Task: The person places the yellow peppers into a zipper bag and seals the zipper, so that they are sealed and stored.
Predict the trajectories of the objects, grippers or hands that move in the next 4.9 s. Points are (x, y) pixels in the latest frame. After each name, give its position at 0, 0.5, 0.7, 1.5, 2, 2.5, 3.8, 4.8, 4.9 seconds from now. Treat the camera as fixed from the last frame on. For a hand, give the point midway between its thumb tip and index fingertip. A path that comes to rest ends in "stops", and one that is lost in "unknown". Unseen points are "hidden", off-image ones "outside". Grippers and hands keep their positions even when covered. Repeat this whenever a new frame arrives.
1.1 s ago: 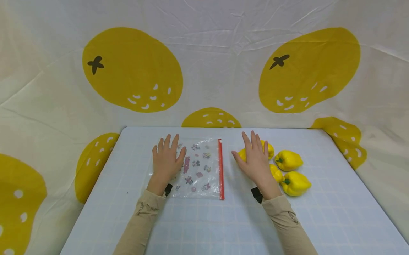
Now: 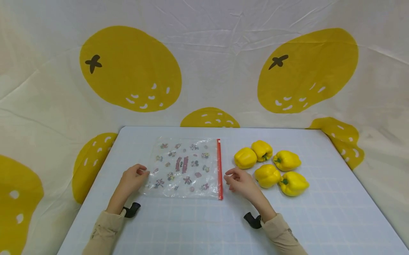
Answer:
left hand: (144, 173) (142, 178) (142, 178) (144, 174) (154, 163) (189, 163) (220, 184) (220, 180) (220, 180)
right hand: (225, 177) (221, 186) (220, 185) (223, 178) (225, 175) (224, 172) (223, 174) (220, 177) (220, 177)

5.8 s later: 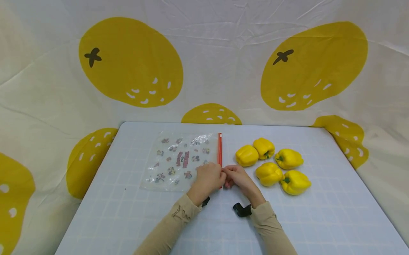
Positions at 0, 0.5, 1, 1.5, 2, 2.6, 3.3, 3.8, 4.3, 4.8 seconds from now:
left hand: (220, 178) (217, 169) stops
right hand: (220, 175) (221, 175) (222, 175) (222, 175) (228, 163) (249, 142) (245, 156) (245, 156) (244, 158) (244, 153)

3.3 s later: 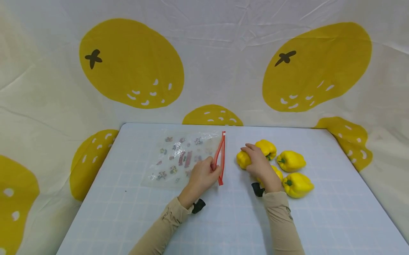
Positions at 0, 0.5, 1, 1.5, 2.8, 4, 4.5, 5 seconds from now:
yellow bell pepper: (245, 159) (244, 160) (244, 161) (245, 155) (231, 151) (227, 157) (220, 158) (218, 160)
right hand: (246, 158) (246, 159) (245, 160) (245, 155) (234, 148) (227, 154) (222, 159) (225, 162)

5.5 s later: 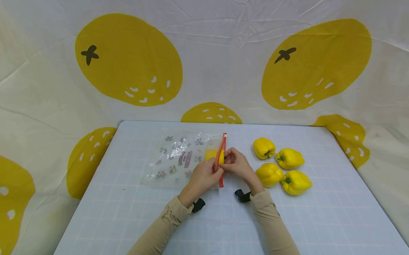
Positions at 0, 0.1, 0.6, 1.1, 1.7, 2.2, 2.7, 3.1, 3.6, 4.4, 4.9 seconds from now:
yellow bell pepper: (214, 157) (213, 156) (209, 154) (204, 153) (201, 150) stops
right hand: (222, 162) (221, 161) (222, 157) (219, 158) (216, 160) (219, 157) (237, 149) (250, 143) (277, 149) (270, 174) (267, 174)

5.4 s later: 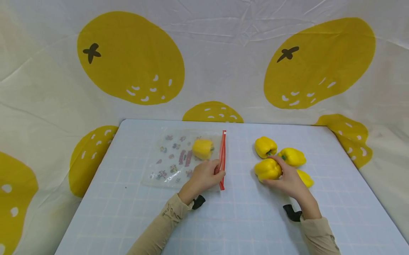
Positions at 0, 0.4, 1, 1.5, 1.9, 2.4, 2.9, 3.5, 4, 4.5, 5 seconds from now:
yellow bell pepper: (268, 170) (264, 163) (255, 149) (246, 142) (241, 148) (235, 158) (232, 162) (225, 161) (220, 161) (219, 161) (215, 159)
right hand: (267, 170) (263, 163) (254, 149) (245, 142) (241, 147) (234, 156) (227, 161) (221, 162) (222, 162) (227, 162) (226, 164)

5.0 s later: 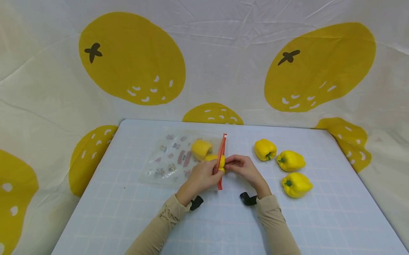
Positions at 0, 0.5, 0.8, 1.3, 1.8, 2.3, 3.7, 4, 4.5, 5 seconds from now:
yellow bell pepper: (214, 161) (210, 160) (206, 159) (193, 164) (189, 164) stops
right hand: (225, 166) (223, 165) (221, 165) (215, 173) (215, 174) (224, 160) (299, 163) (296, 184) stops

